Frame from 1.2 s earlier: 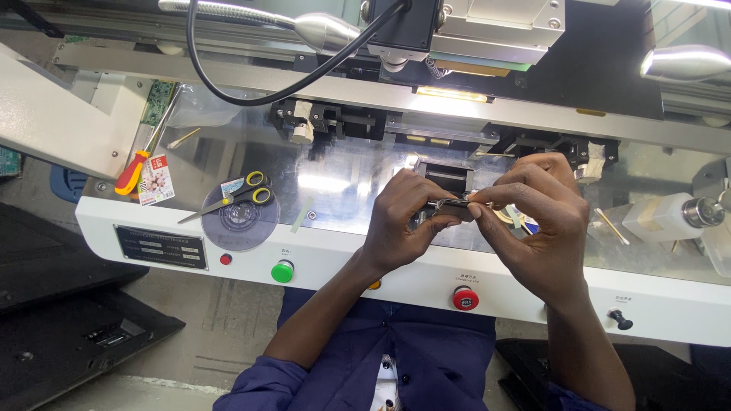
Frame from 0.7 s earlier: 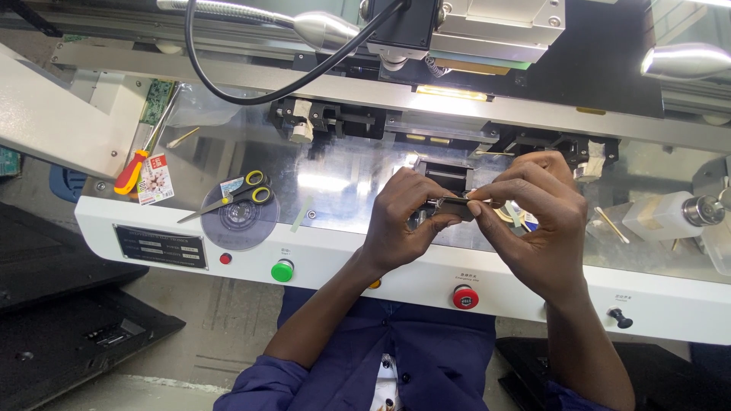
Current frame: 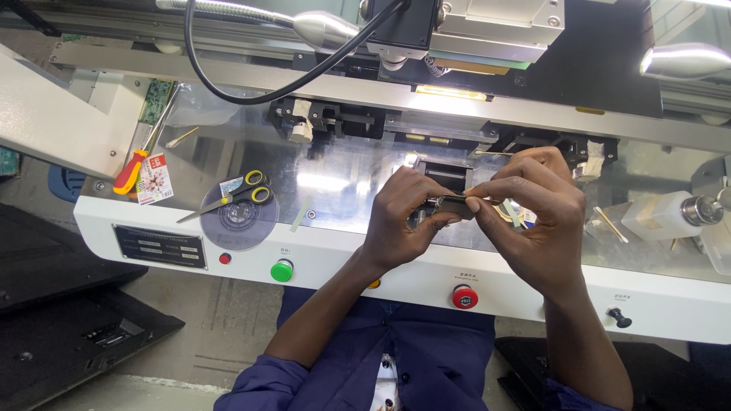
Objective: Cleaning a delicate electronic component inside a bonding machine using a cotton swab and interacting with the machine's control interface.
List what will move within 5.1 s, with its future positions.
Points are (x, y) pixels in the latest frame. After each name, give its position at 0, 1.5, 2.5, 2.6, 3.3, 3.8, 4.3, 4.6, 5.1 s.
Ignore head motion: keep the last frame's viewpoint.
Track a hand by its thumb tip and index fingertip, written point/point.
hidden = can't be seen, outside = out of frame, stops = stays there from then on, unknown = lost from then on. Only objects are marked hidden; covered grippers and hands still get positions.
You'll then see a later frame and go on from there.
dark flexible film component with gold edge: (453, 205) (462, 190) (461, 189) (461, 189) (464, 186) (468, 176) stops
left hand: (462, 216)/(455, 201) (463, 202)/(449, 192) (464, 201)/(450, 190) (464, 201)/(452, 190) (465, 199)/(452, 187) (468, 191)/(451, 184) (467, 189)/(454, 180) (467, 188)/(454, 179) (470, 188)/(462, 179)
right hand: (468, 198)/(468, 195) (477, 173)/(482, 175) (475, 172)/(479, 172) (475, 172)/(479, 172) (479, 168)/(481, 164) (527, 152)/(520, 146) (519, 151)/(512, 145) (520, 154)/(513, 146) (493, 164)/(494, 145)

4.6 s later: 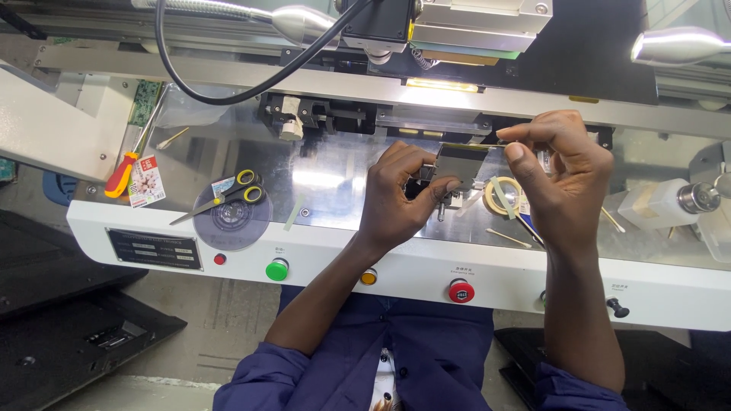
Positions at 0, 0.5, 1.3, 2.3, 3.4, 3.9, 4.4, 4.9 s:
right hand: (509, 143)/(503, 135) (481, 154)/(483, 135) (466, 140)/(465, 142) (467, 139)/(467, 141) (519, 138)/(511, 126) (507, 149)/(491, 135) (467, 131)/(465, 130) (464, 129)/(467, 136)

